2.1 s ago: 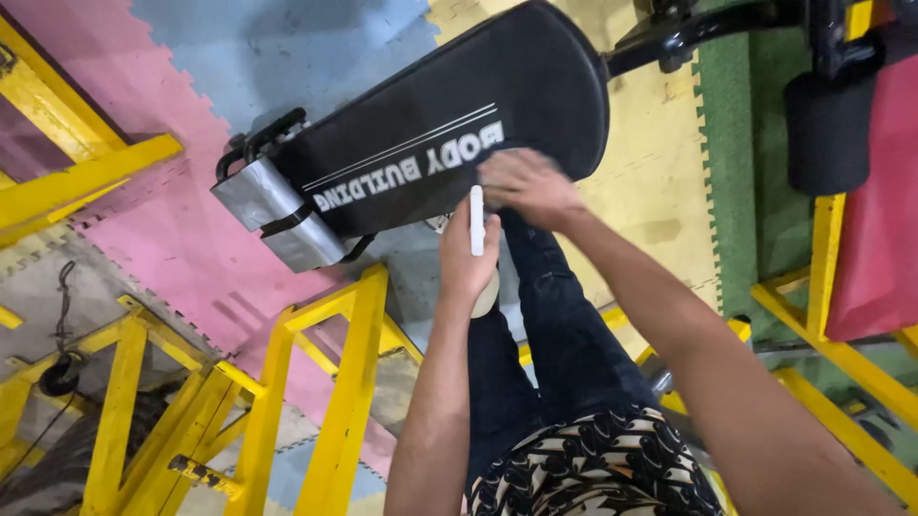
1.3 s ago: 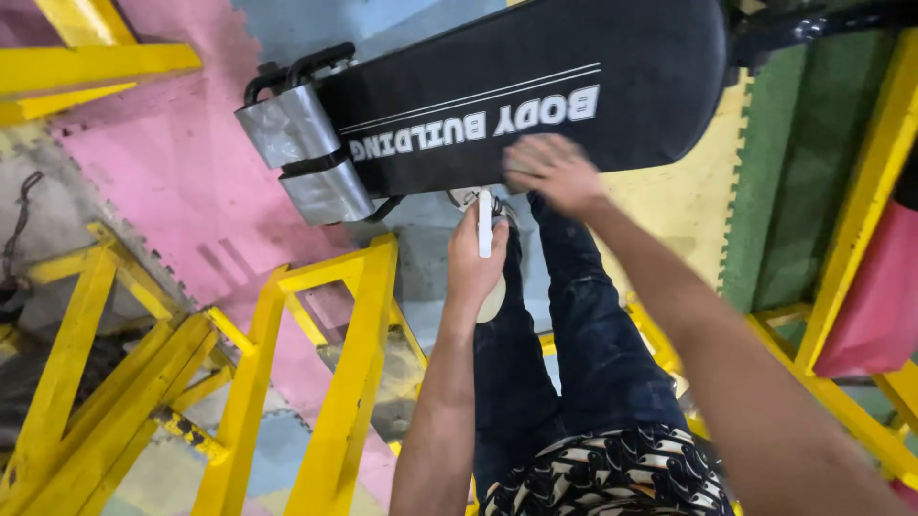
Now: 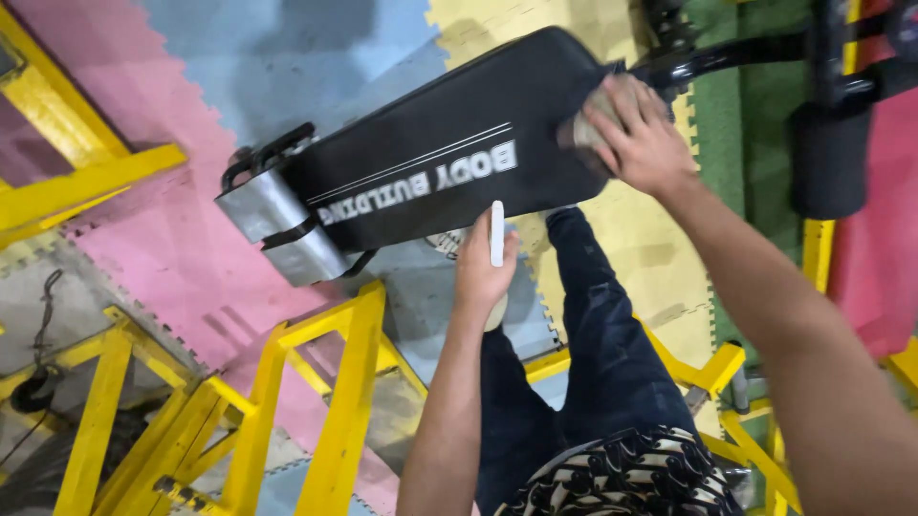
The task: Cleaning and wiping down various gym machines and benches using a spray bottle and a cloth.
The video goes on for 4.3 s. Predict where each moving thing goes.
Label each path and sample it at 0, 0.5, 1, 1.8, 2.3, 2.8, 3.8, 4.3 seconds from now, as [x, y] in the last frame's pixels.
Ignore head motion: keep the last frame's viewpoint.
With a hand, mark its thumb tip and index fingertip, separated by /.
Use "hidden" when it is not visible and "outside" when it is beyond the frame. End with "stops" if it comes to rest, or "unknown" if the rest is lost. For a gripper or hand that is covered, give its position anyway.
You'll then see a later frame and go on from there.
white spray bottle: [496, 267] [564, 237] [595, 214] [615, 214] [661, 210] [725, 265] [765, 231] [766, 199]
grey and navy cleaning cloth: [602, 118] [666, 87] [631, 93] [679, 125] [776, 109] [900, 8] outside [830, 118]
left hand: [513, 234]/[491, 207] [584, 201]/[563, 176] [616, 178]/[597, 149] [643, 178]/[618, 148] [702, 163]/[676, 125] [769, 206]/[721, 163] [833, 189]/[799, 132] [858, 152]/[827, 98]
right hand: [595, 144]/[588, 106] [629, 117]/[620, 75] [613, 125]/[611, 84] [663, 151]/[638, 108] [726, 125]/[731, 85] [866, 80]/outside [847, 60]/outside [844, 163]/[822, 128]

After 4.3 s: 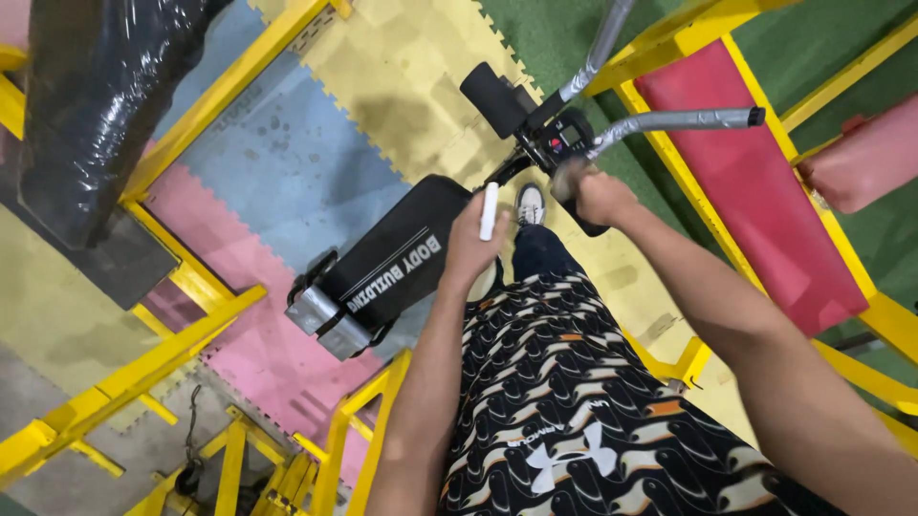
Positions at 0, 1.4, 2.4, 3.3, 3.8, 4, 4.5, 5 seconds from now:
white spray bottle: [485, 241] [566, 156] [558, 176] [573, 223] [563, 292] [575, 286] [595, 267] [542, 221]
grey and navy cleaning cloth: [571, 179] [583, 46] [610, 117] [685, 115] [614, 207] [621, 219] [624, 231] [565, 185]
left hand: [506, 213]/[495, 193] [583, 132]/[559, 113] [574, 152]/[554, 137] [597, 208]/[579, 186] [581, 277]/[575, 261] [588, 280]/[582, 250] [614, 255]/[595, 231] [555, 203]/[537, 199]
right hand: [586, 200]/[575, 184] [555, 74]/[556, 48] [608, 130]/[603, 116] [642, 135]/[641, 122] [635, 229]/[611, 195] [626, 234]/[625, 204] [621, 235]/[626, 220] [580, 175]/[565, 169]

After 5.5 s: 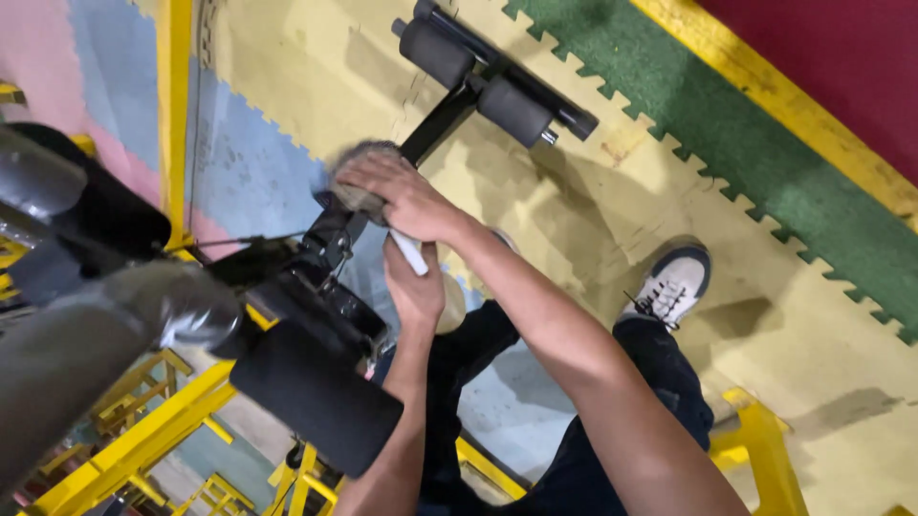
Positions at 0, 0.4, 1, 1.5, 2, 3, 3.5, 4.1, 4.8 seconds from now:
white spray bottle: [427, 278] [414, 277] [386, 290] [382, 327] [466, 380] outside outside outside outside
grey and navy cleaning cloth: [366, 175] [441, 118] [421, 152] [381, 177] [530, 266] [31, 408] outside outside outside
left hand: [430, 242]/[397, 228] [422, 240]/[388, 226] [400, 261]/[374, 242] [390, 295]/[365, 279] [497, 362]/[484, 315] outside outside outside outside
right hand: [397, 205]/[341, 178] [467, 132]/[440, 99] [437, 170]/[419, 139] [397, 195]/[377, 166] [543, 270]/[554, 234] [5, 420]/outside outside outside outside

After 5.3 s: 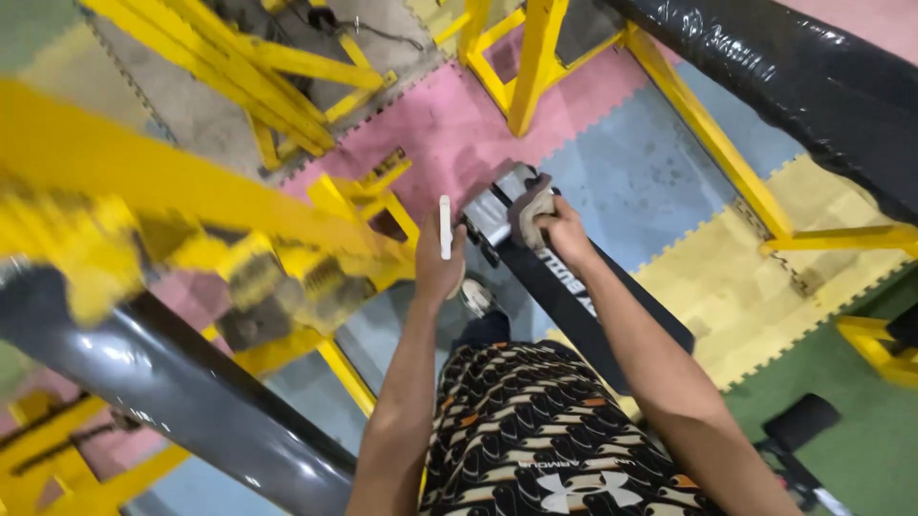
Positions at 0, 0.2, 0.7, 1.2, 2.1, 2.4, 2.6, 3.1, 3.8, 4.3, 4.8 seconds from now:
white spray bottle: [448, 247] [434, 225] [429, 219] [450, 194] [502, 52] [508, 41] [511, 24] outside outside outside outside
grey and navy cleaning cloth: [532, 212] [517, 175] [501, 147] [540, 84] [534, 11] outside outside outside outside outside outside
left hand: [462, 226]/[446, 206] [451, 201]/[436, 181] [449, 199]/[435, 176] [462, 169]/[451, 144] [500, 18]/[475, 8] outside outside outside outside outside outside
right hand: [537, 220]/[534, 208] [522, 173]/[522, 165] [507, 144]/[508, 138] [552, 79]/[559, 69] [544, 4]/outside outside outside outside outside outside outside

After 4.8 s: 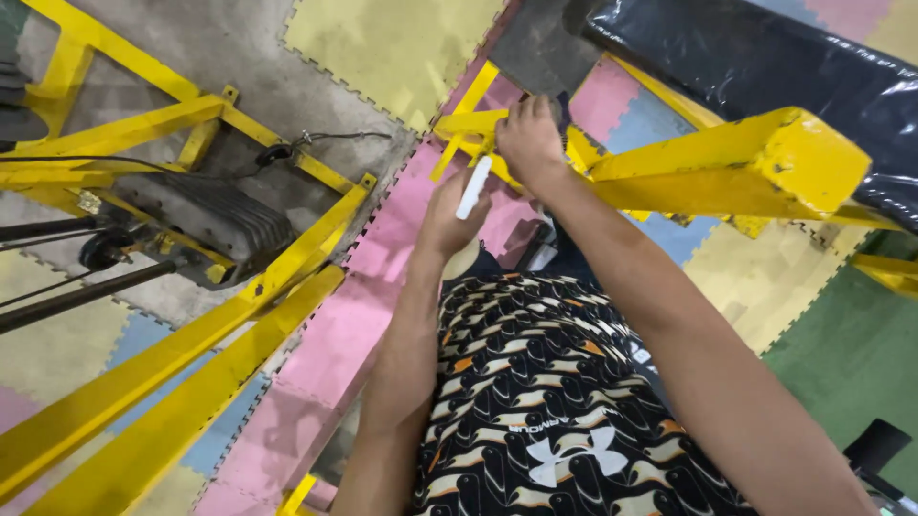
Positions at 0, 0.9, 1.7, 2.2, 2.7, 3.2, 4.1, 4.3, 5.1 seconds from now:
white spray bottle: [466, 218] [443, 241] [434, 234] [452, 223] [419, 224] [375, 228] [376, 207] [386, 215] [411, 176]
grey and navy cleaning cloth: [542, 118] [542, 127] [532, 118] [510, 132] [532, 125] [487, 167] [509, 131] [506, 142] [522, 144]
left hand: [485, 196]/[481, 180] [458, 216]/[453, 198] [441, 208]/[436, 205] [462, 196]/[452, 179] [432, 201]/[423, 185] [393, 208]/[388, 190] [391, 187]/[386, 170] [399, 196]/[392, 181] [425, 158]/[421, 147]
right hand: [514, 144]/[515, 122] [521, 146]/[523, 123] [522, 130]/[506, 106] [486, 149]/[493, 134] [503, 143]/[508, 132] [457, 187]/[472, 180] [479, 148]/[484, 125] [492, 148]/[495, 129] [508, 152]/[517, 132]

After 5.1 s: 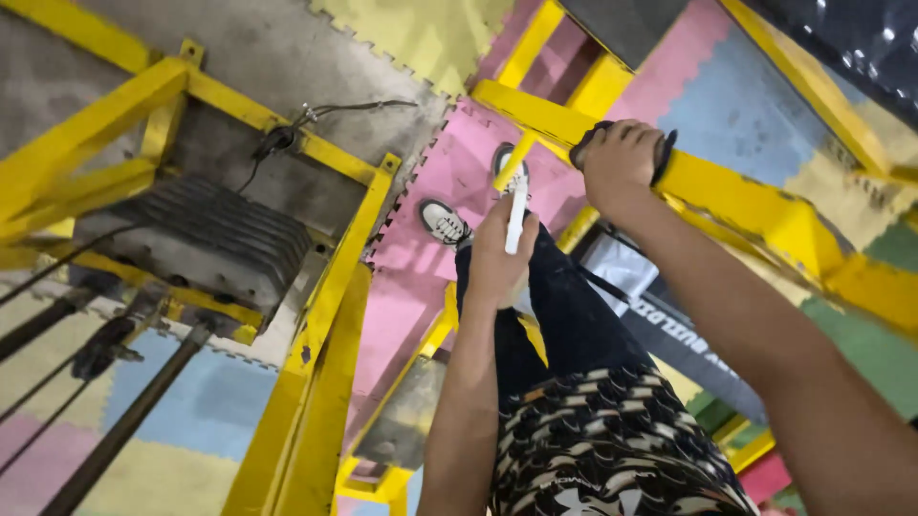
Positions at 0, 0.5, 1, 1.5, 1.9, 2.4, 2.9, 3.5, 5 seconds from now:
white spray bottle: [512, 241] [516, 262] [481, 254] [465, 222] [456, 202] [446, 211] [450, 222] [460, 224] [479, 283]
grey and navy cleaning cloth: [624, 151] [648, 166] [609, 152] [532, 119] [504, 102] [527, 120] [520, 102] [531, 120] [656, 157]
left hand: [534, 217]/[523, 196] [542, 234]/[533, 210] [499, 227]/[493, 212] [473, 194]/[462, 181] [461, 178]/[452, 168] [448, 184]/[435, 174] [454, 198]/[439, 187] [463, 198]/[452, 189] [493, 247]/[490, 240]
right hand: [605, 162]/[616, 133] [631, 181]/[638, 147] [566, 179]/[586, 132] [513, 133]/[519, 112] [496, 120]/[490, 104] [526, 134]/[517, 139] [509, 119]/[504, 97] [530, 139]/[511, 138] [616, 175]/[620, 150]

